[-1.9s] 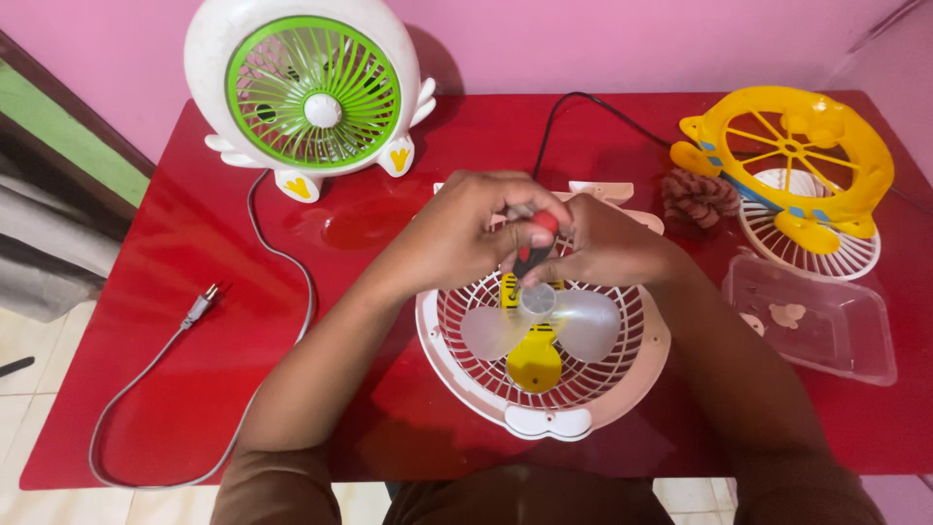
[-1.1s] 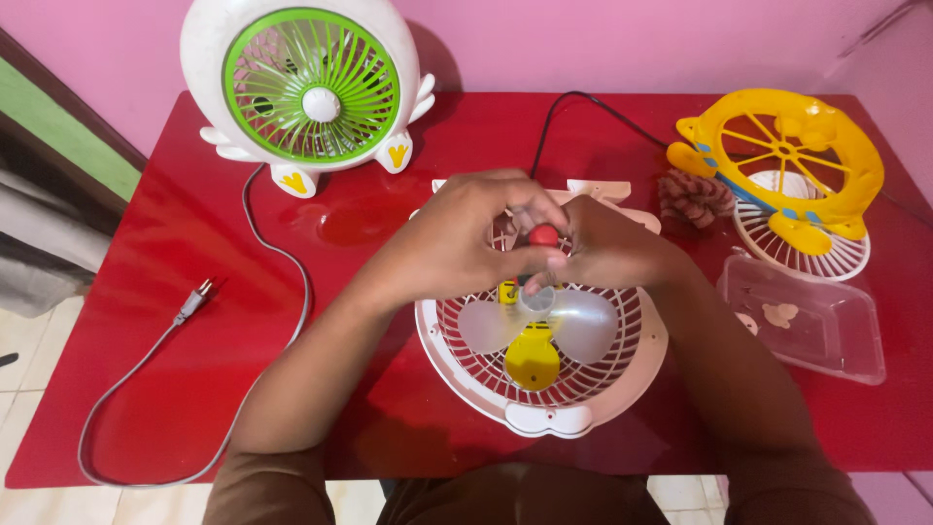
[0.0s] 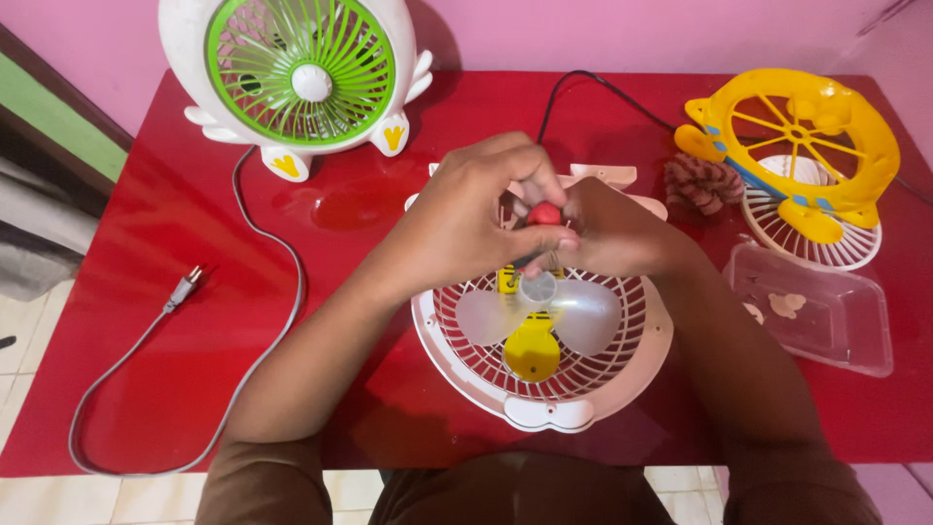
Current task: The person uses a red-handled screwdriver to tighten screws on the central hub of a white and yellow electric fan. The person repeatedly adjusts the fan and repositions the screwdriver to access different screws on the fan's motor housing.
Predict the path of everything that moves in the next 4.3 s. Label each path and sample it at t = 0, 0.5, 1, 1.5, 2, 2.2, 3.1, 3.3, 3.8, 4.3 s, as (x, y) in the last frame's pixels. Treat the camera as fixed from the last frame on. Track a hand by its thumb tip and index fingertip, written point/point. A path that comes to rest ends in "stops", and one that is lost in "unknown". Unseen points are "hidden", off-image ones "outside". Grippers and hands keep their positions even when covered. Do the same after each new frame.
red and black screwdriver: (539, 226) (539, 222) (531, 229) (541, 240) (539, 218) (538, 220) (542, 220) (531, 228) (525, 213) (524, 215)
left hand: (568, 236)/(551, 205) (569, 229)/(561, 205) (552, 212)/(566, 205) (561, 250)/(569, 229) (566, 228)/(532, 205) (558, 225)/(549, 207) (555, 234)/(534, 216) (566, 256)/(530, 216) (548, 232)/(527, 200) (541, 220)/(550, 202)
right hand: (525, 276)/(515, 220) (525, 278)/(517, 226) (534, 268)/(523, 232) (527, 268)/(510, 221) (533, 265)/(518, 219) (535, 267)/(533, 228) (532, 270)/(516, 230) (528, 273)/(516, 231) (523, 260)/(510, 226) (522, 261)/(517, 235)

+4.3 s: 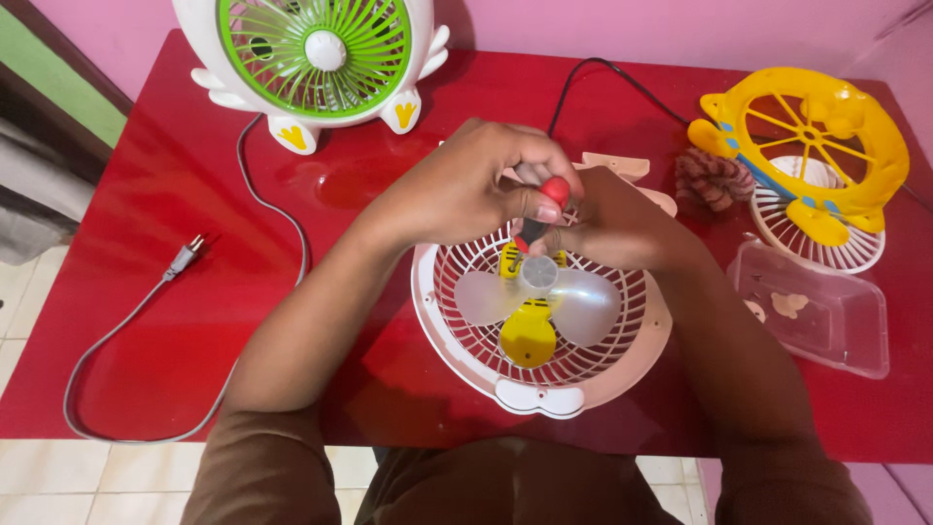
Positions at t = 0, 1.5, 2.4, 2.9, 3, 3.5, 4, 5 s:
left hand: (563, 212)/(574, 195) (561, 216)/(524, 186) (552, 210)/(551, 187) (551, 242)/(551, 193) (552, 227)/(519, 189) (546, 219)/(542, 189) (539, 213)/(548, 189) (567, 213)/(525, 190)
right hand: (536, 254)/(532, 228) (532, 249)/(541, 210) (522, 250)/(542, 200) (537, 245)/(521, 199) (535, 245)/(520, 206) (528, 255)/(522, 195) (530, 242)/(524, 199) (537, 229)/(526, 196)

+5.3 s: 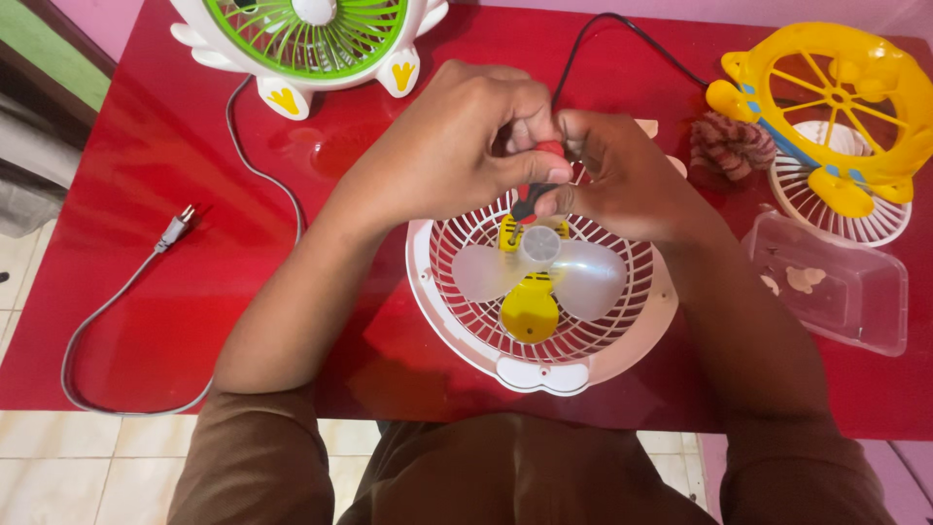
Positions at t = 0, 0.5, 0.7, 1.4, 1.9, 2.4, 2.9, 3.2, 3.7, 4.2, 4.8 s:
red and black screwdriver: (539, 175) (535, 167) (539, 168) (573, 123) (571, 203) (565, 220) (545, 173) (544, 170) (551, 173) (549, 181) (531, 162)
left hand: (565, 169)/(526, 146) (533, 189)/(532, 149) (547, 193)/(540, 148) (582, 166)/(578, 113) (571, 239)/(567, 185) (560, 254)/(554, 198) (534, 217)/(534, 159) (541, 207)/(537, 150) (551, 218)/(549, 166) (552, 226)/(550, 168) (534, 206)/(526, 157)
right hand: (536, 208)/(529, 161) (520, 218)/(520, 158) (688, 137)/(749, 19) (798, 231)/(779, 203) (911, 192)/(903, 162) (924, 197)/(918, 171) (763, 255)/(756, 228) (718, 265)/(713, 236) (567, 217)/(564, 183) (517, 204)/(513, 171) (530, 218)/(524, 179)

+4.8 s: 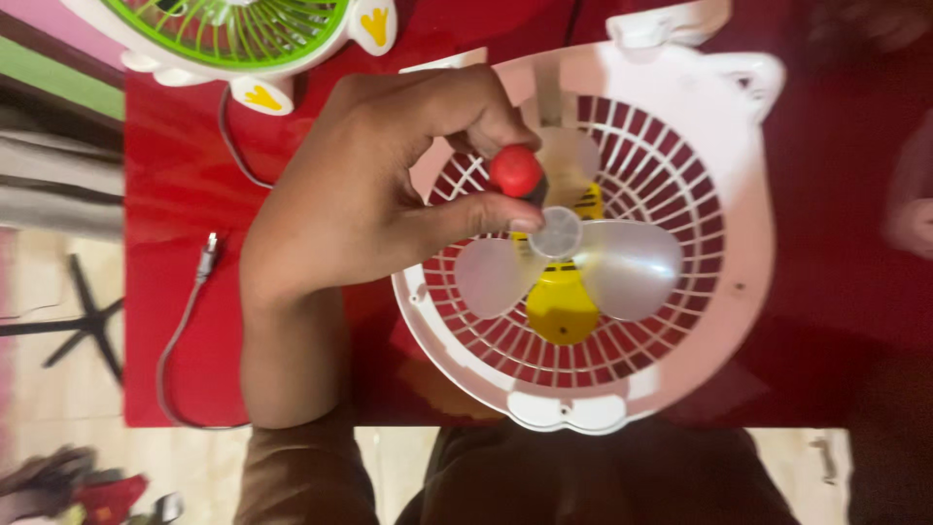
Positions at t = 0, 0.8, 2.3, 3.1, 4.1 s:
red and black screwdriver: (518, 175) (507, 160) (355, 95) (391, 148) (378, 109)
left hand: (534, 237)/(507, 172) (534, 207)/(451, 164) (362, 82)/(334, 30) (384, 91)/(375, 46) (329, 68)/(340, 21)
right hand: (551, 213)/(538, 155) (513, 224)/(493, 163) outside outside outside

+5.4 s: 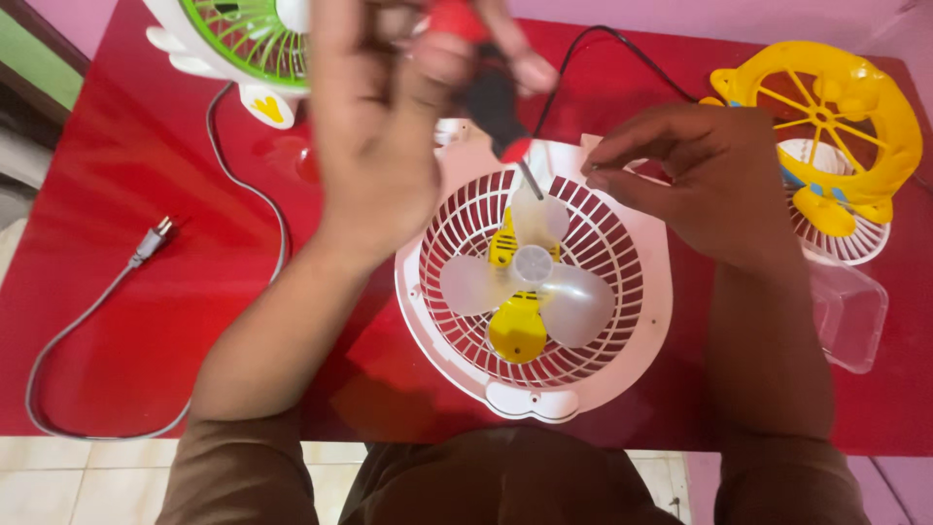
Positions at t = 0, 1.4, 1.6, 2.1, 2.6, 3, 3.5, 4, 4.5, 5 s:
red and black screwdriver: (488, 90) (534, 151) (547, 191) (581, 283) (571, 293) (569, 297) (566, 298) (554, 287) (564, 301) (575, 309)
small metal screw: hidden (533, 272) (529, 302) (524, 342) (522, 341) (520, 342) (519, 342) (528, 342) stops
left hand: (447, 34)/(443, 16) (516, 100)/(527, 107) (553, 128)/(553, 135) (623, 281)/(608, 241) (608, 299)/(594, 252) (605, 304)/(595, 259) (604, 315)/(594, 267) (556, 287)/(585, 256) (589, 316)/(598, 289) (578, 352)/(588, 318)
right hand: (605, 177)/(604, 151) (547, 283)/(522, 205) (550, 306)/(524, 251) (576, 332)/(539, 293) (569, 340)/(526, 272) (568, 342)/(532, 285) (570, 343)/(541, 298) (582, 324)/(574, 282) (589, 340)/(588, 308) (581, 371)/(567, 325)

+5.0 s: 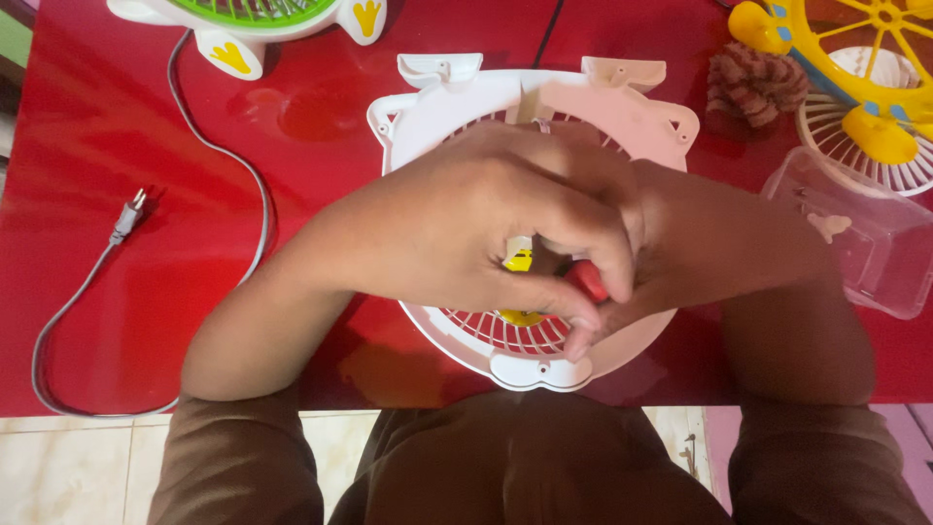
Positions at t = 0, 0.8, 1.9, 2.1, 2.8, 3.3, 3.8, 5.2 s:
red and black screwdriver: (580, 280) (568, 287) (479, 244) (492, 237) (483, 222) (485, 240) (492, 241) (501, 235)
white fan housing with clear blades and yellow motor: (534, 230) (534, 230) (548, 228) (552, 225) (533, 230) stops
left hand: (583, 336)/(594, 299) (573, 305)/(601, 278) (417, 209)/(423, 193) (472, 316)/(453, 234) (472, 287)/(475, 236) (472, 288)/(479, 239) (479, 297)/(487, 247) (484, 293)/(475, 238)
right hand: (588, 343)/(573, 292) (604, 315)/(570, 264) (479, 293)/(452, 216) (490, 284)/(459, 216) (465, 255)/(447, 181) (476, 277)/(466, 221) (501, 281)/(486, 233) (491, 282)/(501, 222)

